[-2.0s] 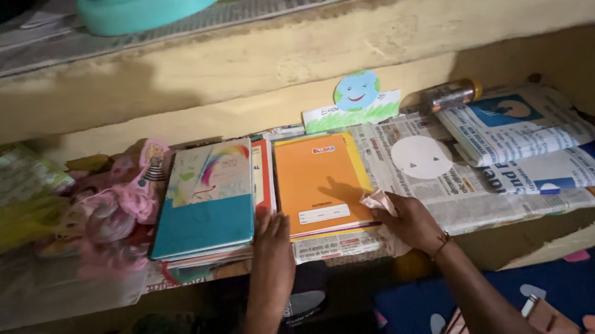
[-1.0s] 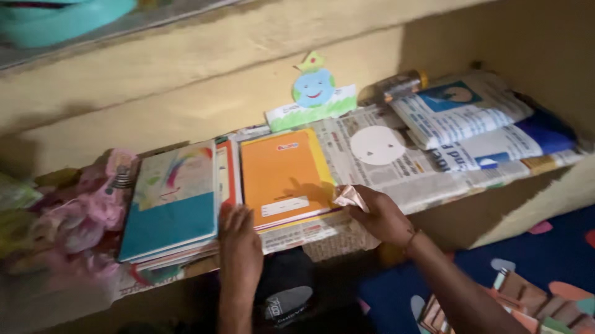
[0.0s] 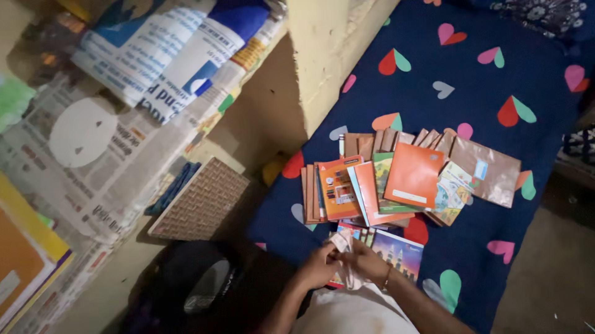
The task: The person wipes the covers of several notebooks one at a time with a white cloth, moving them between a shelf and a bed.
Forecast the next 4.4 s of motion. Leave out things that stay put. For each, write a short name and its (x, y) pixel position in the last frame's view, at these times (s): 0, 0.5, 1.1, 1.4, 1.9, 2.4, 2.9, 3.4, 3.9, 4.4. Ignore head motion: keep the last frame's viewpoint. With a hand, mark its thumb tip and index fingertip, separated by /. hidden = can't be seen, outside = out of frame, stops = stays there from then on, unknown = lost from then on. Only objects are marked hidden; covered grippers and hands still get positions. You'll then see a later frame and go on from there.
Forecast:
white cloth: (345, 255) (372, 230) (373, 230) (371, 230) (375, 235) (378, 241) (393, 239) (394, 236) (349, 220) (330, 241)
orange illustrated Classmate notebook: (340, 188) (340, 188) (345, 186) (344, 187) (344, 191) (334, 209) (352, 227) (362, 235) (359, 229) (332, 223)
left hand: (340, 263)/(342, 252) (340, 227)/(339, 223) (340, 206)/(331, 200) (341, 201)/(332, 201) (341, 205)/(337, 208) (322, 222)/(319, 221) (347, 236)/(349, 231) (348, 234)/(354, 227) (325, 218)/(345, 214) (300, 223)/(323, 213)
right hand: (340, 255)/(332, 246) (368, 224)/(362, 216) (371, 224)/(364, 220) (368, 223)/(363, 218) (369, 229)/(365, 228) (377, 236)/(370, 232) (392, 230)/(384, 227) (389, 224)/(385, 223) (347, 248)/(344, 222) (332, 248)/(332, 221)

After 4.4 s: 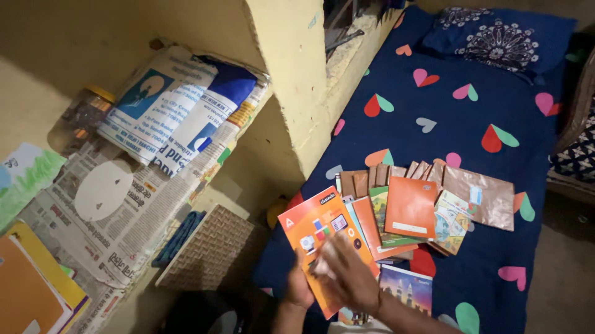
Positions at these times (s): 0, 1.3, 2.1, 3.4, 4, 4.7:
white cloth: (323, 263) (343, 193) (322, 236) (327, 233) (334, 211) (340, 213)
orange illustrated Classmate notebook: (328, 250) (348, 254) (348, 233) (352, 236) (355, 251) (346, 251)
left hand: (298, 252)/(319, 241) (312, 243)/(335, 233) (297, 228)/(327, 217) (292, 228)/(332, 218) (341, 243)/(340, 250) (324, 243)/(325, 245)
right hand: (325, 271)/(323, 244) (340, 224)/(338, 202) (329, 260)/(319, 234) (321, 262)/(317, 234) (332, 217)/(334, 207) (343, 219)/(337, 204)

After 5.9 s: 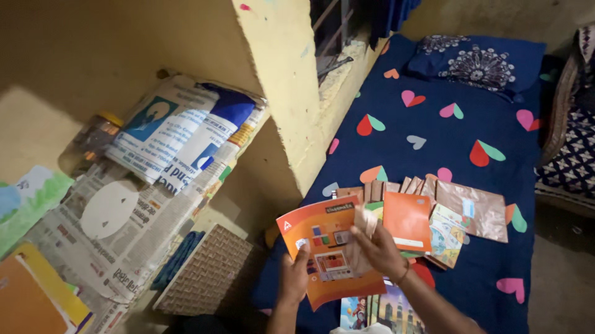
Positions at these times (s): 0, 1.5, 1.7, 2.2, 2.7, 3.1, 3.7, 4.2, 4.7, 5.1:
white cloth: (365, 225) (316, 249) (350, 206) (339, 209) (339, 222) (350, 193) (351, 199) (354, 193) (303, 225) (314, 243)
orange illustrated Classmate notebook: (331, 252) (336, 251) (333, 254) (335, 255) (334, 256) (342, 262) (340, 259) (344, 260) (355, 258) (343, 248)
left hand: (306, 245)/(313, 243) (299, 246)/(319, 235) (304, 247)/(323, 235) (306, 247)/(327, 236) (307, 247)/(325, 235) (312, 251)/(334, 242) (312, 253)/(332, 243) (315, 251)/(334, 242) (298, 244)/(324, 231) (284, 244)/(322, 229)
right hand: (354, 231)/(349, 227) (325, 271)/(311, 249) (346, 227)/(343, 207) (337, 229)/(333, 207) (343, 245)/(333, 219) (350, 214)/(346, 187) (348, 209)/(347, 191) (349, 210)/(350, 187) (316, 246)/(301, 215) (328, 259)/(315, 232)

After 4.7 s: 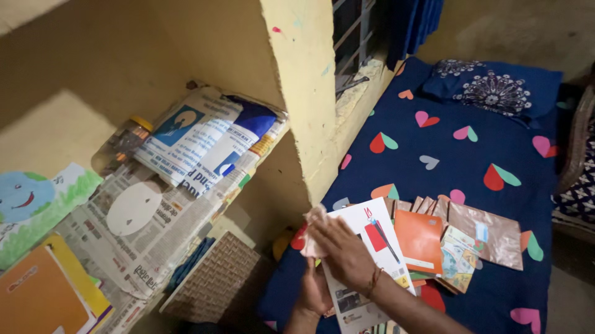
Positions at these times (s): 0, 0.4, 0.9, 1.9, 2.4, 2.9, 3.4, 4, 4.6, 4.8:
white cloth: (314, 232) (325, 251) (357, 235) (350, 225) (311, 249) (360, 202) (371, 244) (366, 249) (368, 245) (370, 274)
orange illustrated Classmate notebook: (364, 267) (353, 256) (343, 248) (337, 253) (351, 256) (338, 256) (329, 257) (325, 255) (327, 255) (319, 253)
left hand: (308, 252)/(333, 240) (295, 251)/(332, 238) (307, 244)/(332, 233) (306, 248)/(329, 234) (292, 251)/(316, 232) (317, 253)/(334, 240) (313, 259)/(320, 249) (312, 261)/(313, 251) (312, 260)/(314, 252) (303, 258)/(305, 248)
right hand: (327, 253)/(313, 222) (338, 267)/(326, 239) (360, 254)/(350, 227) (359, 248)/(348, 218) (326, 268)/(305, 238) (359, 218)/(359, 196) (371, 247)/(370, 232) (362, 247)/(357, 238) (361, 249)/(355, 245) (361, 273)/(358, 269)

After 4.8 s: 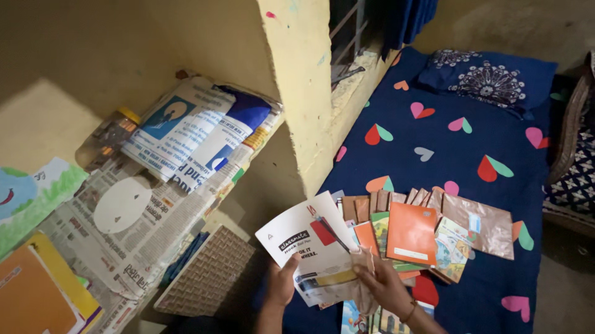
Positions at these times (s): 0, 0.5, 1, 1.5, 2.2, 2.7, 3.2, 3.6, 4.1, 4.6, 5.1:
white cloth: (363, 271) (343, 277) (378, 269) (364, 256) (393, 223) (335, 272) (383, 230) (374, 255) (389, 246) (317, 268) (320, 259)
orange illustrated Classmate notebook: (313, 251) (314, 240) (301, 243) (314, 241) (323, 242) (356, 250) (347, 261) (340, 256) (337, 263) (342, 260) (342, 259)
left hand: (297, 256)/(299, 246) (337, 268)/(332, 250) (305, 260)/(307, 249) (318, 263)/(325, 253) (323, 266)/(325, 257) (332, 282)/(330, 282) (327, 274)/(330, 271) (322, 267)/(327, 264) (309, 260)/(326, 250) (303, 259)/(321, 248) (304, 258)/(324, 247)
right hand: (355, 271)/(352, 266) (350, 283)/(345, 269) (382, 261)/(370, 255) (367, 248)/(362, 236) (396, 221)/(388, 216) (333, 269)/(328, 248) (385, 215)/(379, 211) (375, 247)/(368, 239) (387, 249)/(392, 227) (331, 292)/(315, 262) (331, 276)/(321, 251)

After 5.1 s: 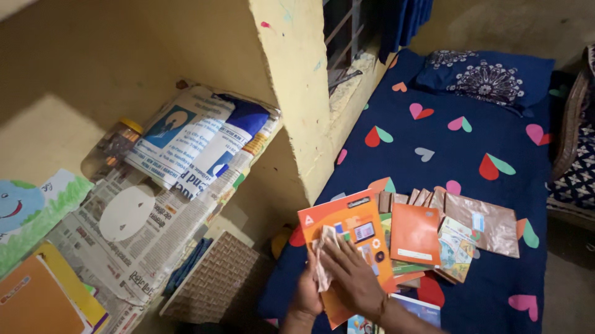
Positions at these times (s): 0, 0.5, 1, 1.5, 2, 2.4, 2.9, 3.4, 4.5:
white cloth: (324, 256) (327, 246) (312, 262) (310, 225) (324, 240) (326, 238) (316, 224) (325, 258) (364, 226)
orange illustrated Classmate notebook: (347, 257) (346, 260) (349, 258) (354, 256) (347, 246) (347, 249) (348, 257) (343, 251) (334, 256)
left hand: (308, 256)/(329, 245) (308, 252)/(332, 242) (282, 251)/(323, 239) (286, 250)/(327, 229) (288, 245)/(328, 227) (309, 246)/(330, 232) (311, 248)/(334, 237) (309, 252)/(327, 241) (304, 253)/(311, 240)
right hand: (335, 273)/(325, 248) (335, 267)/(325, 237) (319, 292)/(304, 262) (316, 250)/(307, 221) (326, 260)/(326, 231) (332, 258)/(327, 227) (322, 248)/(317, 216) (332, 280)/(321, 248) (358, 214)/(353, 208)

